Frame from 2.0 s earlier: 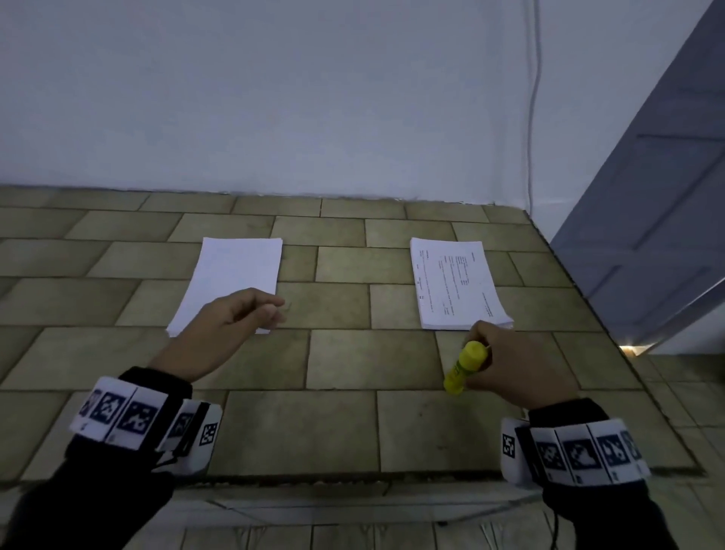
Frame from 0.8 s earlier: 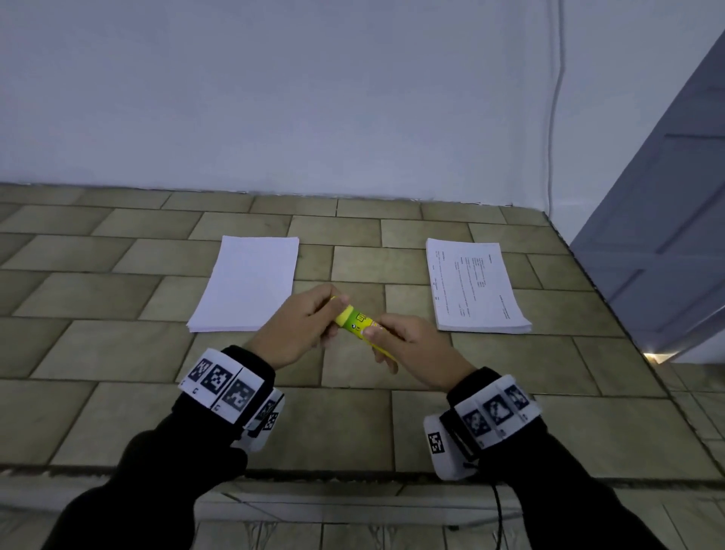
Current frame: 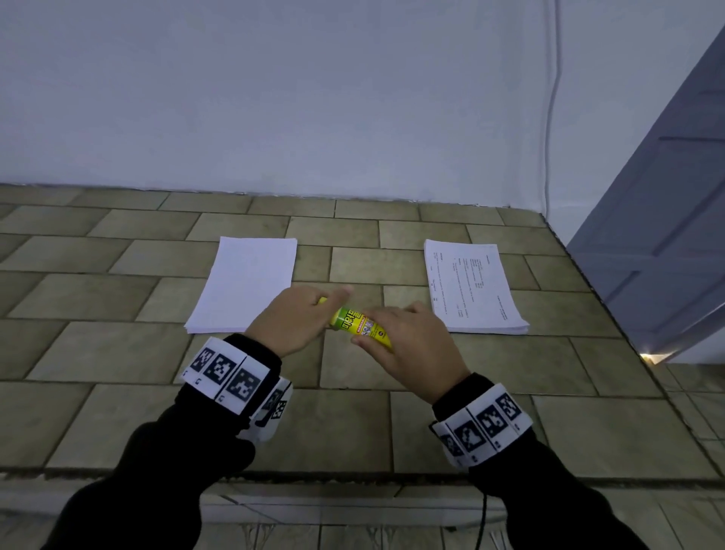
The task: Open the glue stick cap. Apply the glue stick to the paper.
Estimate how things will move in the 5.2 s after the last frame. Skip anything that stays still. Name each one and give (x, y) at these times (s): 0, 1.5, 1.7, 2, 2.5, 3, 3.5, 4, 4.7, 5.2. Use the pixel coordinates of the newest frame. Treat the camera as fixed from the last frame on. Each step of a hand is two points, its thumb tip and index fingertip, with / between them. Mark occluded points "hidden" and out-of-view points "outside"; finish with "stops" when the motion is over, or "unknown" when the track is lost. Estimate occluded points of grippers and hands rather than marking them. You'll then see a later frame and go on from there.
yellow glue stick: (361, 327) (365, 317) (372, 309) (392, 319) (383, 334) (362, 331) (357, 312) (356, 306) (352, 295) (354, 293)
yellow glue stick cap: (325, 304) (303, 279) (299, 287) (270, 340) (222, 379) (213, 377) stops
left hand: (352, 285)/(326, 322) (313, 259)/(309, 286) (314, 275)/(313, 295) (279, 341)/(276, 333) (242, 381)/(222, 364) (360, 326)/(352, 309) (337, 306)/(344, 298) (338, 297)/(342, 289) (333, 289)/(339, 282) (335, 291)/(342, 284)
right hand: (353, 335)/(365, 323) (367, 311)/(358, 334) (369, 316)/(368, 316) (386, 328)/(386, 325) (380, 345)/(379, 340) (360, 343)/(364, 331) (390, 307)/(378, 343) (390, 302)/(382, 345) (376, 319)/(379, 307) (382, 311)/(378, 319)

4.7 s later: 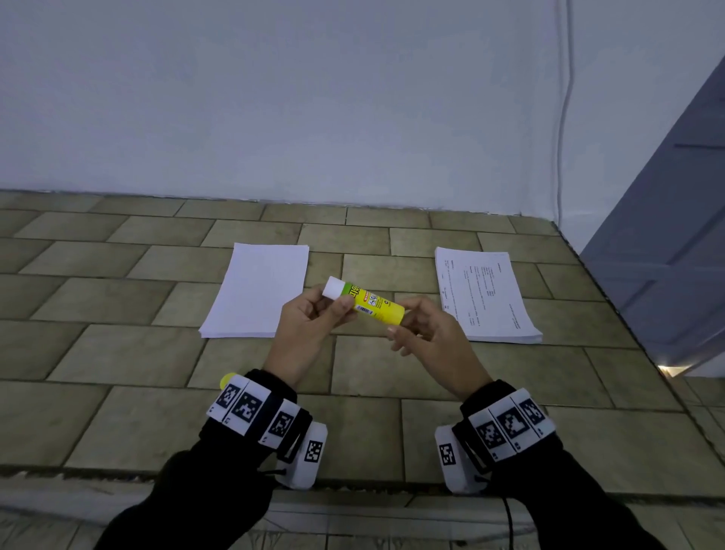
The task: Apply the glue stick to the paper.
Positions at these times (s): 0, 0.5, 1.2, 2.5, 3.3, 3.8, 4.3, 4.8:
left hand: (346, 296)/(352, 289) (349, 297)/(355, 291) (345, 294)/(351, 289) (346, 296)/(350, 288) (350, 300)/(357, 292) (350, 297)/(358, 289) (346, 297)/(354, 291) (359, 305)/(361, 297)
right hand: (388, 326)/(391, 314) (395, 318)/(391, 326) (399, 300)/(384, 330) (399, 302)/(386, 324) (403, 305)/(385, 338) (400, 306)/(383, 340) (397, 309)/(383, 327) (384, 317)/(382, 318)

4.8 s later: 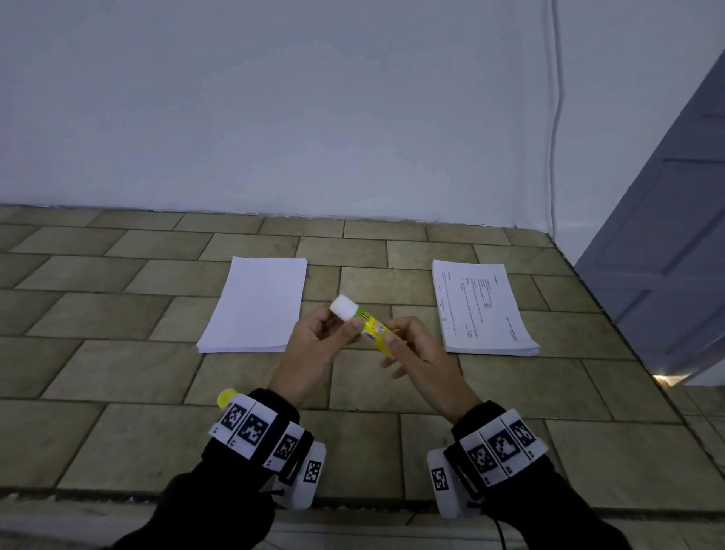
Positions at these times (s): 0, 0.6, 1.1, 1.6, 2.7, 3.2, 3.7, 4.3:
yellow glue stick: (367, 325) (410, 333) (409, 343) (465, 322) (387, 375) (381, 369) (348, 360) (360, 359)
blank white paper sheet: (257, 303) (257, 303) (261, 300) (373, 305) (381, 422) (389, 434) stops
left hand: (357, 320)/(359, 312) (295, 304)/(265, 294) (285, 332)/(254, 320) (338, 355)/(340, 319) (341, 432)/(326, 375) (347, 448)/(322, 377) (355, 440)/(317, 392) (357, 439)/(317, 396)
right hand: (382, 332)/(380, 332) (407, 337)/(407, 327) (405, 349)/(406, 338) (461, 324)/(463, 315) (380, 382)/(387, 355) (371, 381)/(380, 361) (339, 373)/(350, 366) (353, 371)/(362, 361)

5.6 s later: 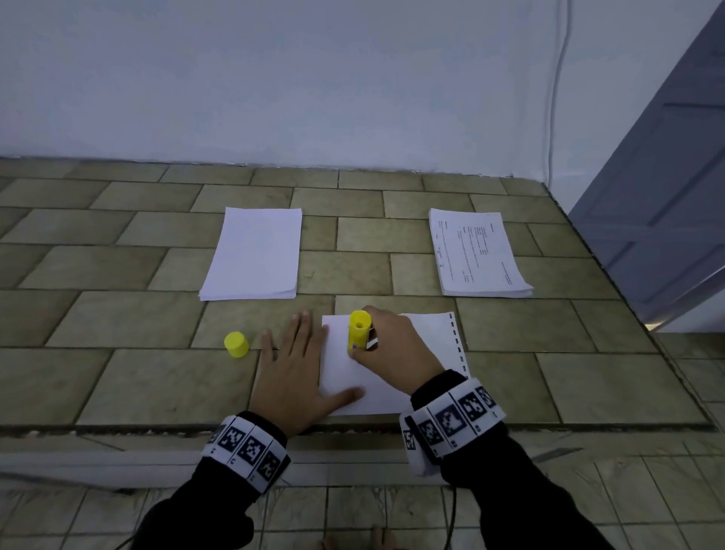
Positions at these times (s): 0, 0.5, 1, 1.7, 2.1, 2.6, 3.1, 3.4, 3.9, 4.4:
yellow glue stick: (359, 332) (457, 330) (342, 364) (455, 369) (421, 356) (337, 350) (363, 307) (397, 364) (395, 323) (441, 336)
left hand: (362, 386)/(324, 327) (362, 386)/(324, 330) (365, 388)/(325, 336) (365, 404)/(325, 321) (364, 403)/(324, 320) (366, 407)/(331, 323) (362, 396)/(322, 335) stops
right hand: (350, 346)/(359, 337) (448, 341)/(454, 333) (334, 381)/(344, 372) (436, 383)/(441, 379) (403, 372)/(407, 355) (336, 363)/(339, 352) (360, 326)/(367, 319) (386, 379)/(389, 364) (387, 341)/(393, 333) (427, 352)/(428, 335)

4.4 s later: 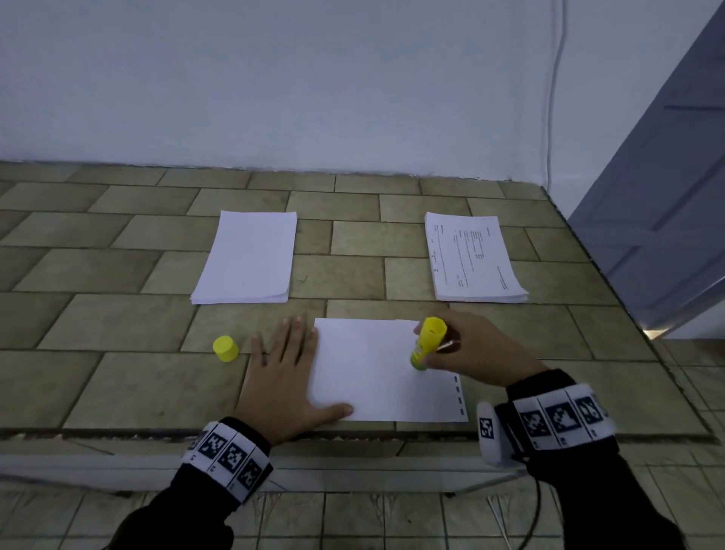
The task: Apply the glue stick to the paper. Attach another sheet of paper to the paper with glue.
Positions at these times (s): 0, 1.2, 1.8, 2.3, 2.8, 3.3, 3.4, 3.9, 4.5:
yellow glue stick: (427, 342) (464, 327) (515, 299) stops
printed paper sheet: (471, 255) (471, 255) (471, 255) (471, 255) (469, 254) (421, 250) (397, 261) (370, 337) (379, 354)
left hand: (351, 401)/(311, 340) (350, 400)/(310, 341) (347, 394)/(309, 342) (342, 384)/(313, 338) (339, 379)/(317, 334) (330, 369)/(311, 316) (313, 349)/(300, 310) (310, 342)/(320, 322) (321, 360)/(330, 321)
right hand: (416, 358)/(417, 341) (460, 333)/(460, 312) (508, 308)/(528, 296) (448, 321)/(467, 339) (437, 285)/(454, 277) (430, 262)/(437, 262) (417, 275)/(418, 268) (421, 347)/(413, 331) (438, 366)/(432, 345)

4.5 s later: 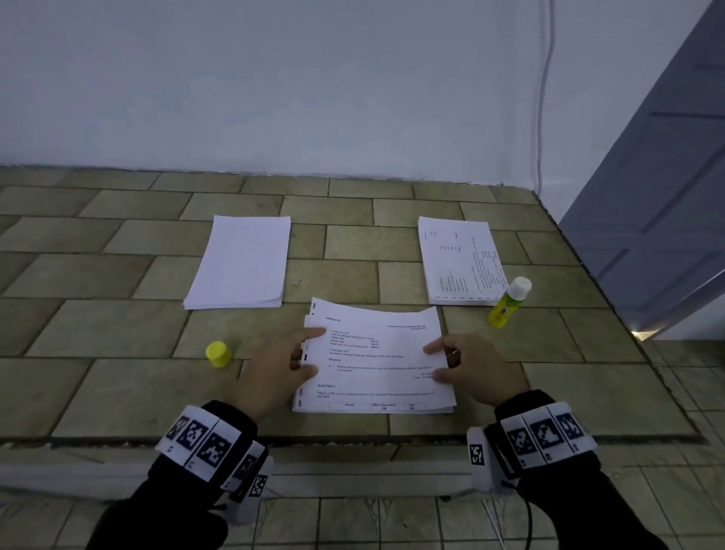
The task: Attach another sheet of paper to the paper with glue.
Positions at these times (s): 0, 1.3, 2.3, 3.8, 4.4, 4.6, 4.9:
printed paper sheet: (373, 358) (371, 367) (377, 372) stops
left hand: (315, 364)/(324, 326) (305, 377)/(316, 345) (326, 360)/(318, 340) (327, 361)/(318, 336) (324, 358)/(314, 334) stops
right hand: (431, 370)/(425, 348) (432, 390)/(424, 359) (327, 371)/(334, 339) (344, 373)/(357, 332) (440, 341)/(436, 321) (419, 334)/(413, 318) (425, 322)/(419, 323)

